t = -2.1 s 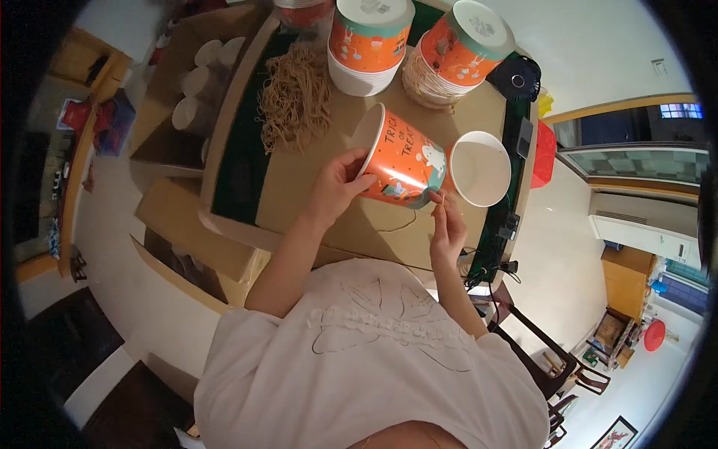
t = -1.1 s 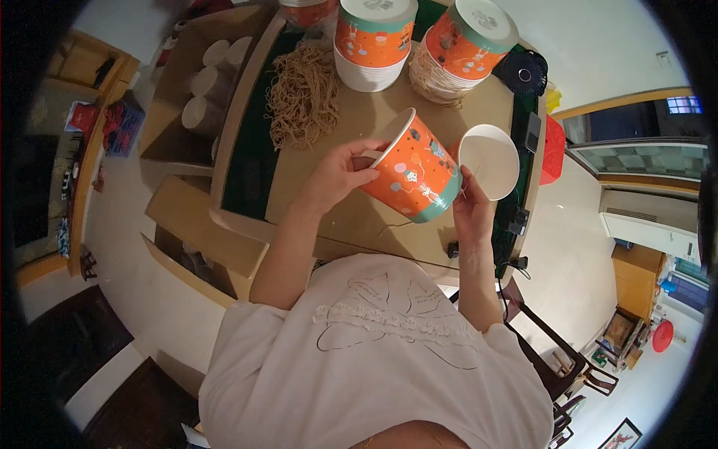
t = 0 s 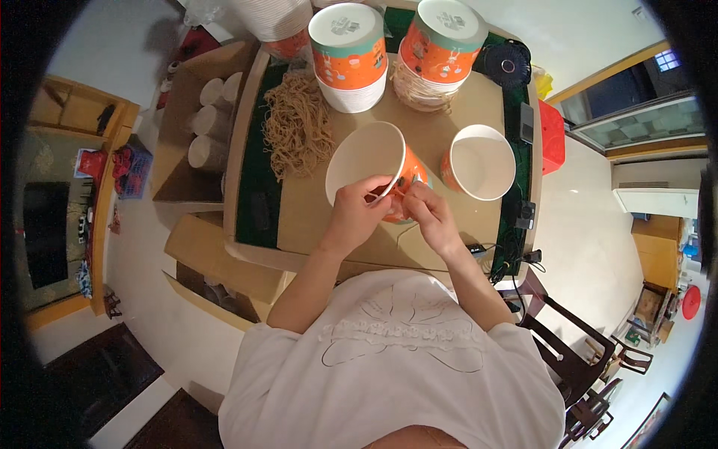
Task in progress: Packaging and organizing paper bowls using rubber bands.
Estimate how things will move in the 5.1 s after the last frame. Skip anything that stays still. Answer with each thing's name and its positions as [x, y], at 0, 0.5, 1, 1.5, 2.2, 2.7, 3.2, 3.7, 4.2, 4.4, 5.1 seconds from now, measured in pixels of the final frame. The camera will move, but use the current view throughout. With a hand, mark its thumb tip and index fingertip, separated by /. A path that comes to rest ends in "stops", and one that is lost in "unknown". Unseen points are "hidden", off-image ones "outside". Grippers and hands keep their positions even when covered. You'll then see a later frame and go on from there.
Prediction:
orange Halloween paper bucket: [374, 164] [376, 167] [368, 177] [369, 177] [366, 188] [377, 205] [371, 209] [365, 208] [370, 204] [376, 201] [370, 203]
piece of tan twine: [404, 231] [404, 233] [404, 230] [390, 227] [408, 201] [438, 210] [418, 217] [415, 210] [417, 222] [419, 223] [413, 221]
left hand: [388, 199]/[393, 179] [391, 202]/[397, 183] [396, 203]/[403, 195] [389, 190]/[391, 189] [413, 206]/[407, 199] [420, 229]/[420, 226] [421, 227]/[418, 226] [408, 222]/[404, 217] [421, 226]/[409, 217] [422, 225]/[408, 212] [416, 235]/[404, 232]
right hand: [408, 200]/[403, 207] [408, 200]/[402, 209] [405, 205]/[398, 208] [390, 248]/[387, 245] [412, 202]/[415, 198] [445, 184]/[443, 186] [424, 217]/[411, 210] [422, 211]/[418, 208] [420, 221]/[415, 219] stops

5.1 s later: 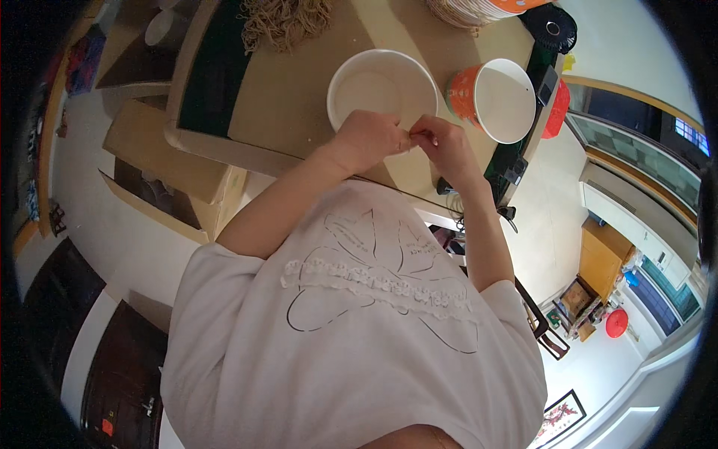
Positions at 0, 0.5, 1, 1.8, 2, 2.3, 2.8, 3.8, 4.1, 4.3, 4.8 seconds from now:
left hand: [409, 151]/[393, 144] [406, 129]/[403, 138] [405, 127]/[405, 133] [404, 132]/[403, 134] [403, 135]/[401, 135] [400, 122]/[399, 118] [398, 129]/[397, 124] [398, 137]/[407, 127] [397, 138]/[407, 127] [402, 142]/[408, 131] [405, 143]/[404, 139]

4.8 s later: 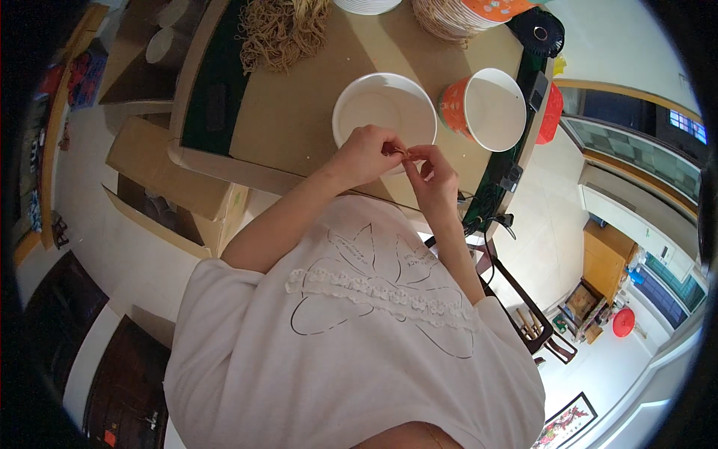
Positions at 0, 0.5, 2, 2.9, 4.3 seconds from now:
piece of tan twine: [404, 154] [405, 155] [409, 158] [412, 176] [405, 187]
left hand: [399, 157]/[399, 153] [401, 147]/[401, 146] [398, 151]/[396, 147] [402, 179]/[397, 173] [397, 209]/[394, 205]
right hand: [408, 162]/[415, 153] [407, 160]/[413, 157] [413, 170]/[414, 157] [415, 178]/[419, 172] [399, 185]/[397, 178]

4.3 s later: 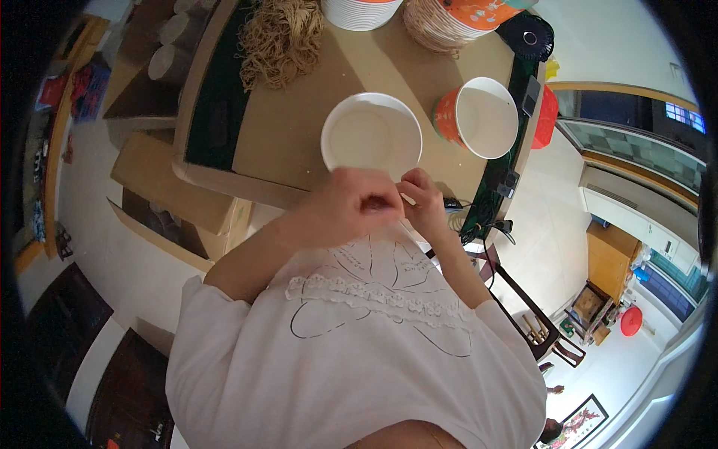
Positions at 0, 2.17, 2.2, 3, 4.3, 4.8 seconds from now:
orange Halloween paper bucket: [371, 140] [371, 140] [371, 140] [368, 134] [382, 99] [379, 101]
piece of tan twine: [401, 198] [373, 197] [375, 198] [421, 183] [400, 123] [396, 144]
left hand: [392, 218]/[389, 214] [359, 197]/[359, 200] [358, 198]/[357, 201] [384, 181]/[382, 167] [383, 130]/[383, 123] [386, 133]/[385, 123]
right hand: [396, 196]/[394, 189] [442, 167]/[445, 160] [442, 170]/[445, 162] [434, 181]/[432, 170] [405, 134]/[401, 132] [402, 143]/[402, 138]

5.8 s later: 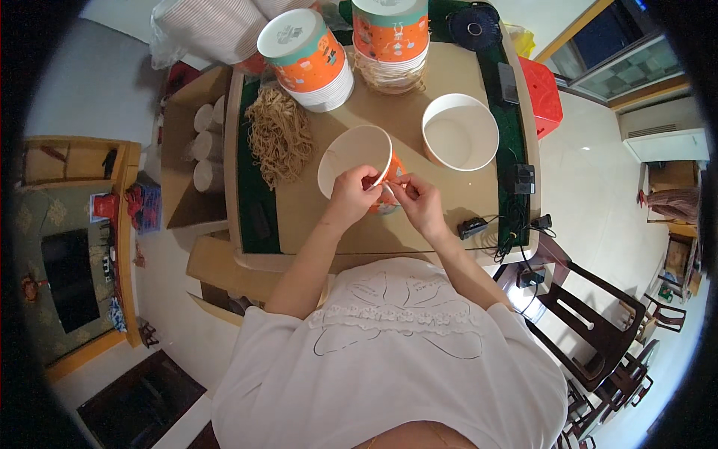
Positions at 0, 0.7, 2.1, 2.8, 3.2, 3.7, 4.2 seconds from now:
orange Halloween paper bucket: [359, 163] [358, 162] [360, 162] [360, 166] [371, 168] [366, 179] [366, 184]
piece of tan twine: [389, 191] [391, 179] [382, 184] [336, 179] [342, 171] [340, 185] [340, 185]
left hand: [380, 187]/[377, 178] [385, 180]/[390, 174] [377, 185]/[378, 174] [385, 193]/[391, 180] [394, 197]/[403, 189] [394, 205]/[398, 200] [387, 189]/[388, 188]
right hand: [393, 186]/[393, 185] [394, 184]/[393, 187] [389, 184]/[392, 180] [393, 190]/[397, 188] [397, 199]/[400, 200] [402, 204]/[403, 205] [399, 213]/[399, 203]

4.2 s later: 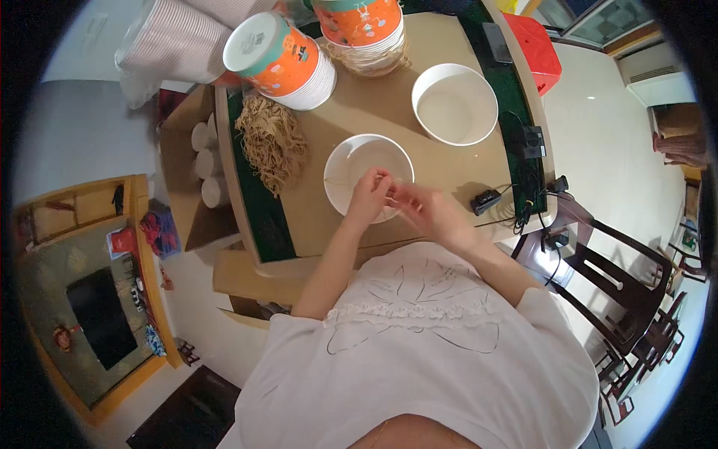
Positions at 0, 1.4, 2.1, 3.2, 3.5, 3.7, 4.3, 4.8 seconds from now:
piece of tan twine: [339, 183] [391, 177] [334, 185] [332, 183] [331, 184] [331, 186] [388, 179] [334, 186]
right hand: [404, 202]/[403, 191] [402, 181]/[401, 176] [403, 180]/[397, 170] [396, 181]/[398, 177] [398, 179]/[400, 174] [397, 183]/[398, 176] stops

